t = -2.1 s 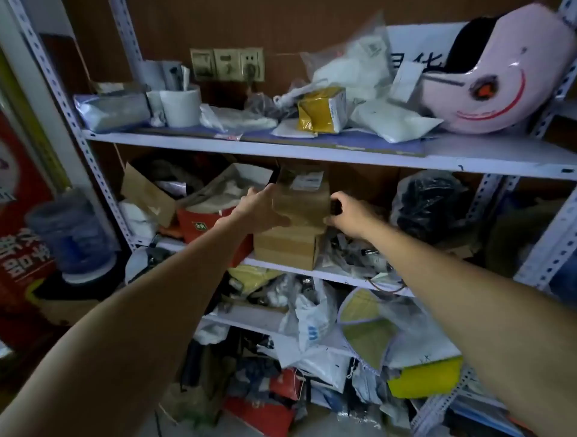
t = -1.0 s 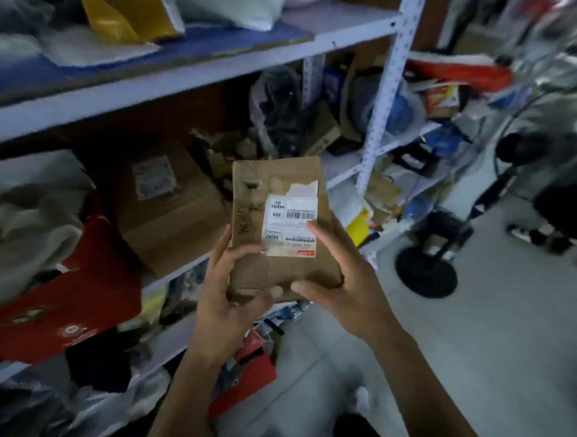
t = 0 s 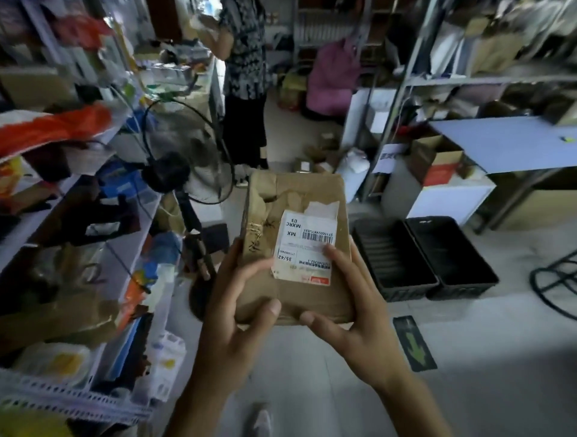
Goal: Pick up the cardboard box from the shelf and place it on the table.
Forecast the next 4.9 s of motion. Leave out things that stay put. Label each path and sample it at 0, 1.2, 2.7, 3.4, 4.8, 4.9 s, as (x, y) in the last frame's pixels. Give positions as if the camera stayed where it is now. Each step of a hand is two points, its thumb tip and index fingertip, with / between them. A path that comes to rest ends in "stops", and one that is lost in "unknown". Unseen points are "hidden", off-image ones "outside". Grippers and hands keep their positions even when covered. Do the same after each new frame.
taped cardboard box with white label: (296, 248) outside outside outside (572, 134) (576, 134)
left hand: (277, 299)/(277, 259) outside outside outside outside/(576, 133) outside
right hand: (301, 313)/(322, 244) outside outside outside outside/(576, 128) outside

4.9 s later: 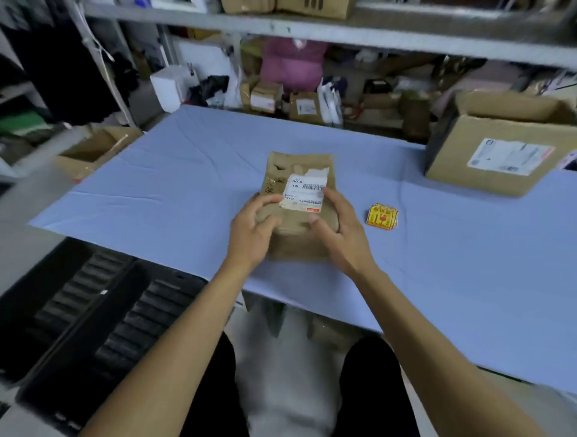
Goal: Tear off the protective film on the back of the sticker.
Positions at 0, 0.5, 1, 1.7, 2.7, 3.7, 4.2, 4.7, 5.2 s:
taped cardboard box with white label: (300, 205) (293, 215) (299, 200) (286, 182) stops
left hand: (277, 221)/(287, 200) (256, 208)/(283, 206) (268, 218)/(272, 184) (329, 234)/(344, 219) (374, 222)/(376, 208) (386, 237)/(383, 227) (377, 240)/(381, 240) stops
right hand: (312, 216)/(321, 187) (319, 238)/(324, 187) (322, 222)/(330, 192) (391, 232)/(387, 208) (381, 222)/(388, 209) (394, 237)/(388, 239) (389, 241)/(385, 244) stops

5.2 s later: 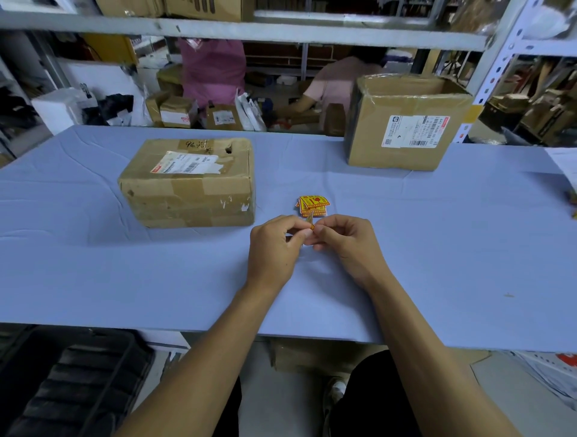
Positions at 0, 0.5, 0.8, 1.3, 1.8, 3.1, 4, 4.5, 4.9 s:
yellow and red fragile sticker: (311, 226) (313, 227) (314, 227) (312, 229) hidden hidden (303, 240) (302, 243) (301, 237)

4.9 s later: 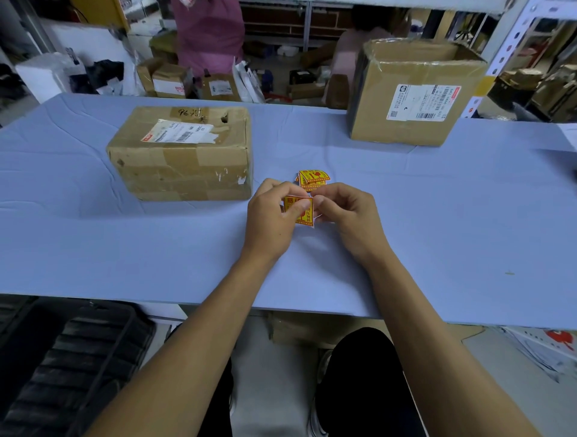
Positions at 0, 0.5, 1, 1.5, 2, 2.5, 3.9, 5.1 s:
right hand: (317, 200)/(312, 200) (319, 201)/(313, 207) (319, 203)/(313, 208) (320, 202)/(314, 209) (320, 206)/(315, 212) (320, 214)/(320, 217) (308, 212)/(308, 211) (316, 201)/(305, 214)

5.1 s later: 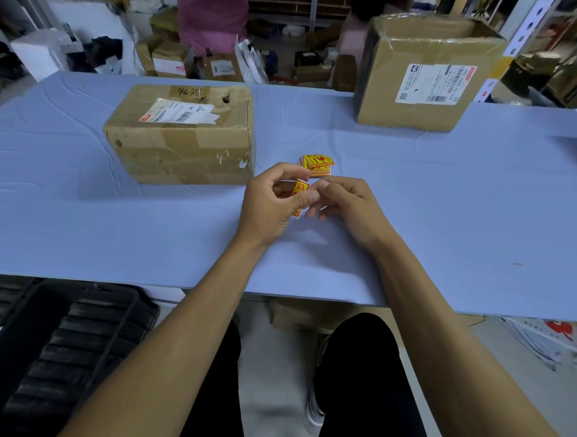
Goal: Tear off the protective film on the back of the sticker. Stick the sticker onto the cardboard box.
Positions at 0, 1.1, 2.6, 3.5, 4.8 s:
yellow and red fragile sticker: (299, 196) (305, 200) (238, 203) (223, 209) (230, 166)
translucent white sticker backing film: hidden hidden (268, 198) hidden (253, 203)
left hand: (316, 192)/(308, 178) (321, 198)/(310, 174) (227, 191)/(224, 202) (213, 178)/(207, 206) (218, 165)/(217, 171)
right hand: (320, 186)/(308, 199) (317, 184)/(314, 200) (296, 197)/(293, 213) (233, 199)/(241, 212) (242, 166)/(246, 174)

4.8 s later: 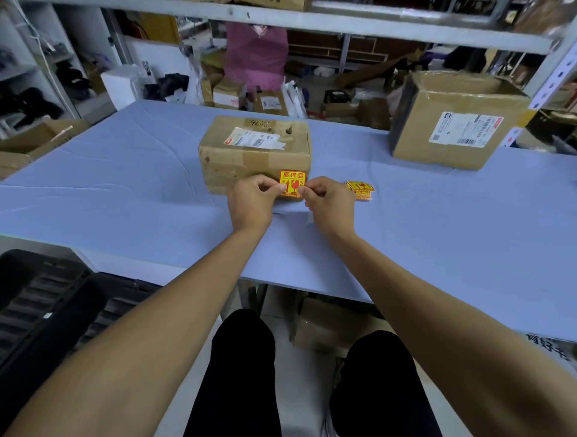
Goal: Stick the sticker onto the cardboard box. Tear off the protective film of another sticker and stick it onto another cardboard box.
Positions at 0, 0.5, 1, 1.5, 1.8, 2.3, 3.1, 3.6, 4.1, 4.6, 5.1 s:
left hand: (284, 182)/(282, 187) (283, 174)/(279, 180) (284, 172)/(272, 189) (286, 166)/(273, 141) (289, 166)/(273, 142) (285, 185)/(276, 143) (284, 193)/(274, 145) (289, 179)/(276, 143) (288, 183)/(276, 144) (271, 159)/(279, 139) (315, 223)/(314, 225)
right hand: (302, 185)/(303, 192) (301, 179)/(304, 188) (301, 179)/(312, 190) (300, 169)/(306, 155) (297, 165)/(306, 156) (295, 180)/(307, 159) (291, 192)/(306, 155) (290, 179)/(306, 159) (289, 183)/(306, 159) (314, 159)/(308, 161) (318, 222)/(323, 227)

